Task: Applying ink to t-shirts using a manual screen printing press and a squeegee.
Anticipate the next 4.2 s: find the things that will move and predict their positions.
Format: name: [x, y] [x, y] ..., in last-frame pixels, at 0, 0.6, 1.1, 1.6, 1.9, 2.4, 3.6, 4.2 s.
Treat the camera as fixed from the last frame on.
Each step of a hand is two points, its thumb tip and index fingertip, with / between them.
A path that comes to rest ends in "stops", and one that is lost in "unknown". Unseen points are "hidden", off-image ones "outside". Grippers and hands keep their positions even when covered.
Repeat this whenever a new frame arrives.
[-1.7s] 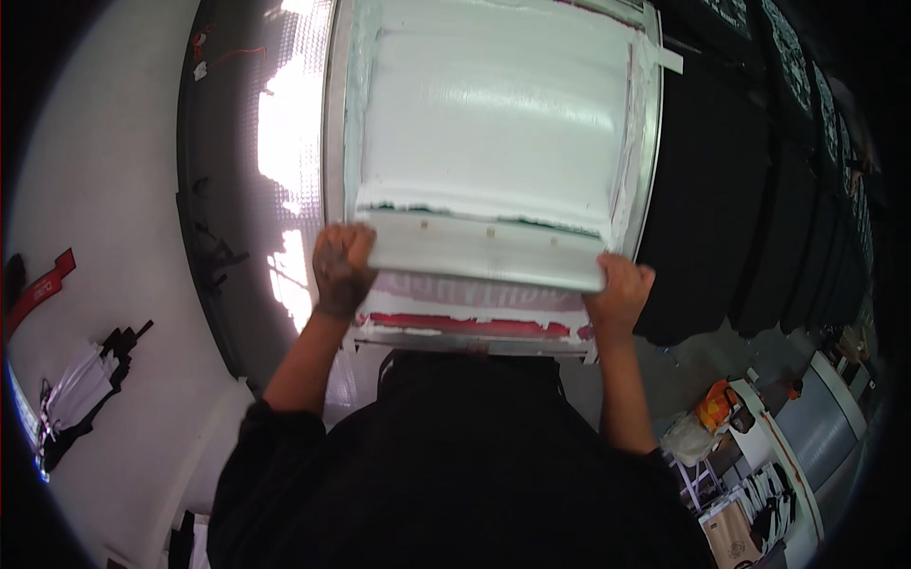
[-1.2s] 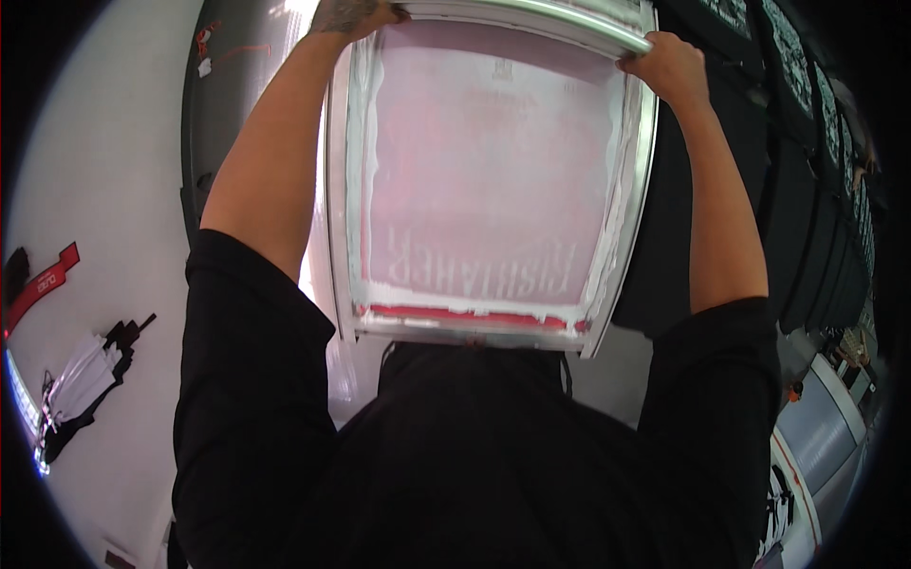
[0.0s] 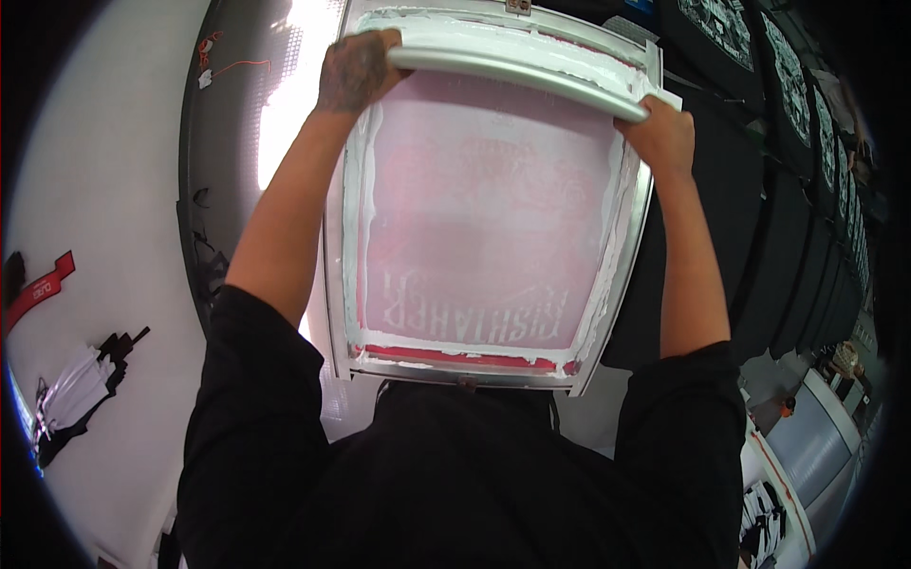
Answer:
aluminum squeegee with green blade: [518, 70] [522, 12] [495, 8] [457, 166] [464, 373] [495, 222] [466, 364] [461, 380]
aluminum-framed printing screen: [487, 202] [487, 202] [490, 188] [486, 201] [480, 191] [486, 178] [484, 201] [484, 201]
left hand: [404, 66]/[391, 47] [420, 15]/outside [459, 395]/[444, 401] [471, 392]/[455, 392] [473, 380]/[464, 376] [459, 386]/[440, 385] [369, 356]/[356, 342] [370, 372]/[367, 364]
right hand: [617, 118]/[636, 110] [632, 78]/[641, 61] [570, 31]/[562, 6] [540, 200]/[535, 180] [510, 383]/[497, 368] [536, 251]/[535, 235] [576, 374]/[578, 358] [552, 387]/[556, 381]

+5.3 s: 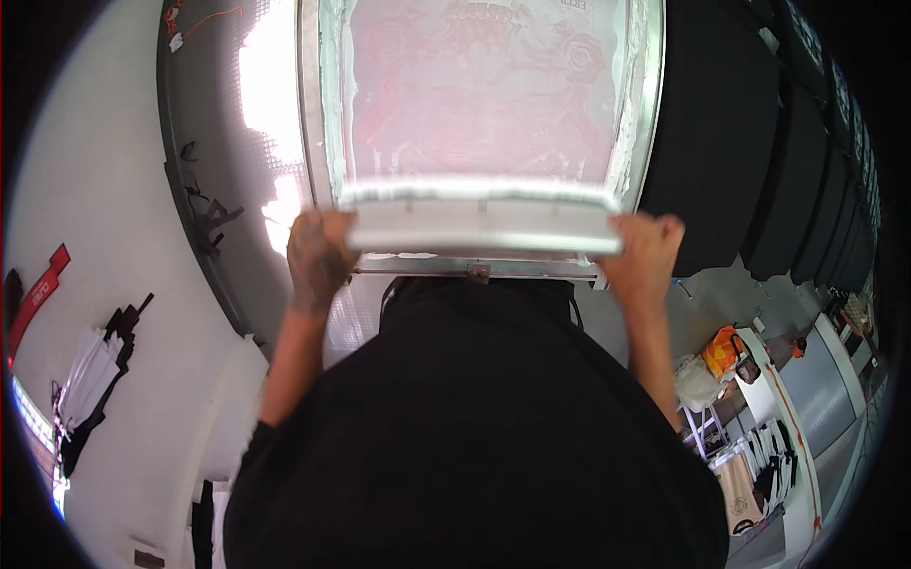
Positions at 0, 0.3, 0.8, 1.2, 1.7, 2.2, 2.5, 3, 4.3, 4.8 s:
aluminum squeegee with green blade: [483, 222] [475, 268] [491, 42] outside outside outside outside [473, 260] [696, 184] [692, 162]
aluminum-framed printing screen: [483, 83] [483, 83] [483, 83] [483, 83] [483, 83] [489, 82] [487, 88] [477, 76] [558, 112] [573, 112]
left hand: [353, 225]/[345, 211] [370, 273]/[364, 262] [372, 45]/[352, 31] outside outside [479, 303]/[466, 303] [481, 299]/[463, 300] [487, 283]/[470, 279] [399, 205]/[398, 217] [448, 233]/[434, 222]
right hand: [605, 237]/[614, 216] [579, 275]/[584, 268] [615, 77]/[627, 69] outside outside outside [545, 7]/outside [524, 272]/[512, 255] [701, 200]/[688, 191] [703, 181]/[689, 174]

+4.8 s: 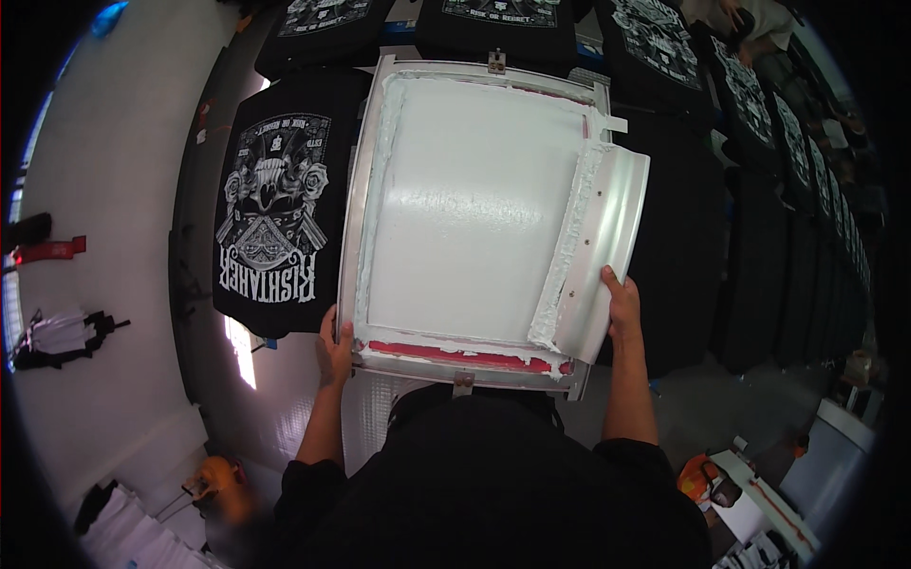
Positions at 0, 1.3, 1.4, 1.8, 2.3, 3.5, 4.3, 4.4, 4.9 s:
aluminum squeegee with green blade: [596, 252] [477, 279] [482, 291] [480, 281] [501, 95] [539, 244] [468, 181] [475, 174] [485, 177]
left hand: [347, 318]/[343, 311] [438, 375]/[416, 359] [410, 343]/[380, 315] [375, 280]/[370, 262] [418, 111]/[395, 100] [540, 153]/[558, 144] [423, 282]/[407, 259] [426, 266]/[416, 240] [381, 172]/[394, 153]
right hand: [607, 266]/[598, 266] [531, 290]/[512, 271] [535, 301]/[514, 280] [555, 284]/[542, 265] [605, 118]/[596, 113] [515, 351]/[526, 348] [538, 108]/[523, 98] [550, 117]/[538, 100] [590, 215]/[579, 191]

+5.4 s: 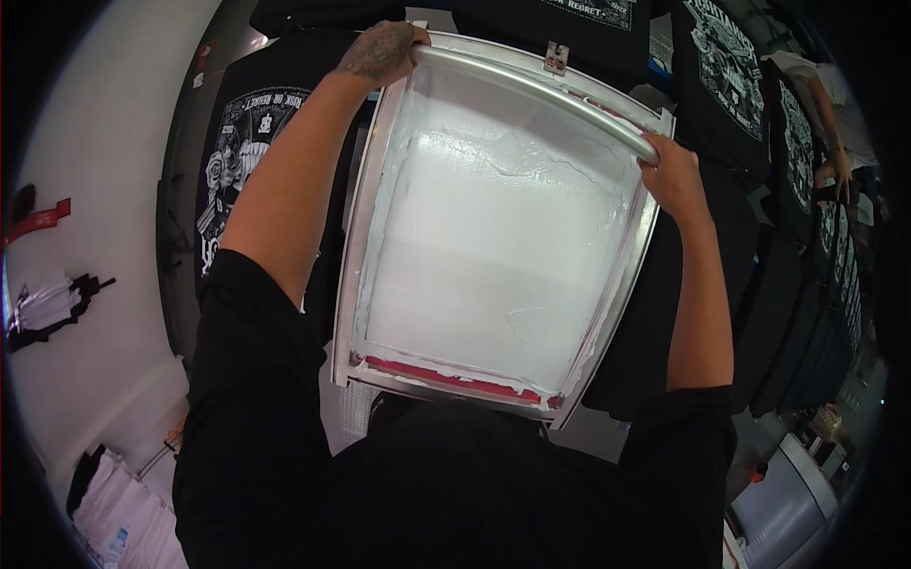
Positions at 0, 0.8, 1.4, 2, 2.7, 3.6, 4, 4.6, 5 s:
aluminum squeegee with green blade: [538, 88] [405, 260] [527, 266] [545, 192] [541, 149] [518, 72] [490, 298] [489, 317] [549, 122]
left hand: [416, 60]/[427, 45] [384, 362]/[366, 345] [437, 351]/[432, 320] [448, 110]/[464, 98] [412, 117]/[420, 98] [455, 421]/[443, 416] [461, 409]/[444, 409] [457, 413]/[437, 410] [410, 309]/[399, 317]
right hand: [648, 167]/[643, 146] [478, 148]/[474, 144] [642, 178]/[627, 172] [602, 293]/[615, 264] [654, 220]/[652, 193] [580, 114]/[576, 95] [534, 321]/[524, 300] [528, 346]/[523, 322] [575, 150]/[570, 133]

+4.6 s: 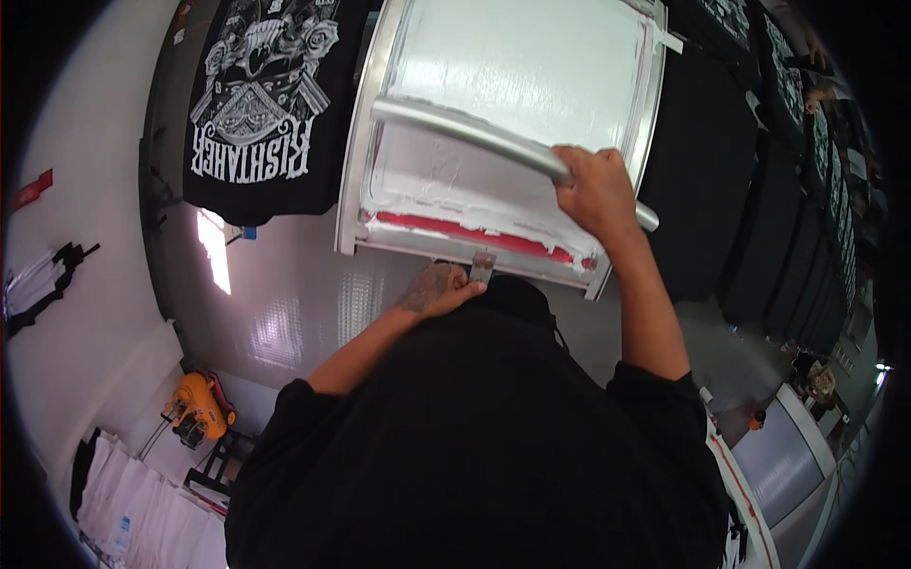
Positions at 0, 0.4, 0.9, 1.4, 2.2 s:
aluminum squeegee with green blade: [518, 149] outside [535, 85] [489, 250] [514, 147]
left hand: [482, 289]/[457, 293] [432, 143]/[417, 160] [436, 69]/[429, 46] [385, 234]/[383, 214] [400, 124]/[402, 113]
right hand: [563, 179]/[555, 154] [583, 13]/[576, 1] [579, 114]/[567, 97] [590, 279]/[594, 261] [606, 182]/[615, 176]

